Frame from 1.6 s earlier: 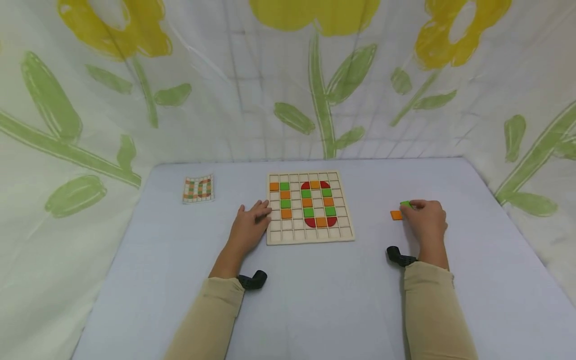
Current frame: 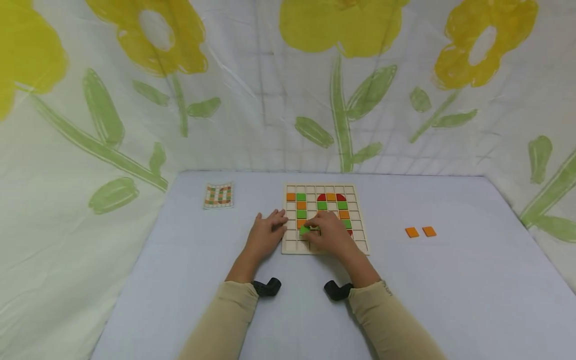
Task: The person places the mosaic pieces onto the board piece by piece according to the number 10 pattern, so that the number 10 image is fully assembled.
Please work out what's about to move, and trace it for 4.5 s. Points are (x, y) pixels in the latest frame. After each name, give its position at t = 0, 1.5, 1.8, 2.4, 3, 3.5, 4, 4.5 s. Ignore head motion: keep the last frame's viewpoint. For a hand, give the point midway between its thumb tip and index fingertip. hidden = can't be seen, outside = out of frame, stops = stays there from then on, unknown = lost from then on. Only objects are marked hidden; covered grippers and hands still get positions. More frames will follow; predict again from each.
orange square tile: (429, 231) hidden hidden (403, 230) (386, 228) (384, 226) (383, 225) (333, 227)
orange square tile: (411, 232) (411, 232) (411, 232) (394, 229) hidden hidden hidden (394, 233)
right hand: (299, 232) (388, 215) (416, 221) (396, 229) (385, 230) (383, 227) (382, 226) (332, 229)

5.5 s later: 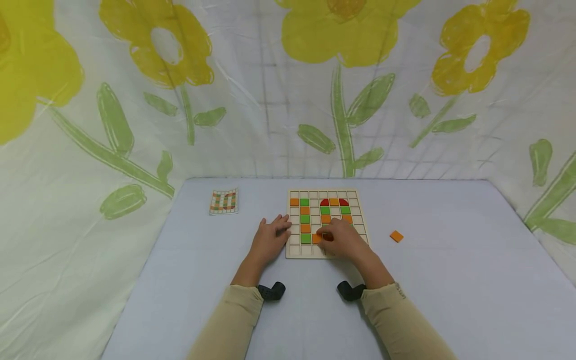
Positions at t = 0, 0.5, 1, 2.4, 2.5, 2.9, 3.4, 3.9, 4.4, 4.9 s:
orange square tile: (396, 236) (396, 236) (396, 236) (374, 230) (360, 230) (306, 235) (292, 239) stops
right hand: (314, 240) (347, 231) (389, 235) (371, 231) (356, 232) (301, 238) (289, 240) (297, 239) (354, 221) (370, 219)

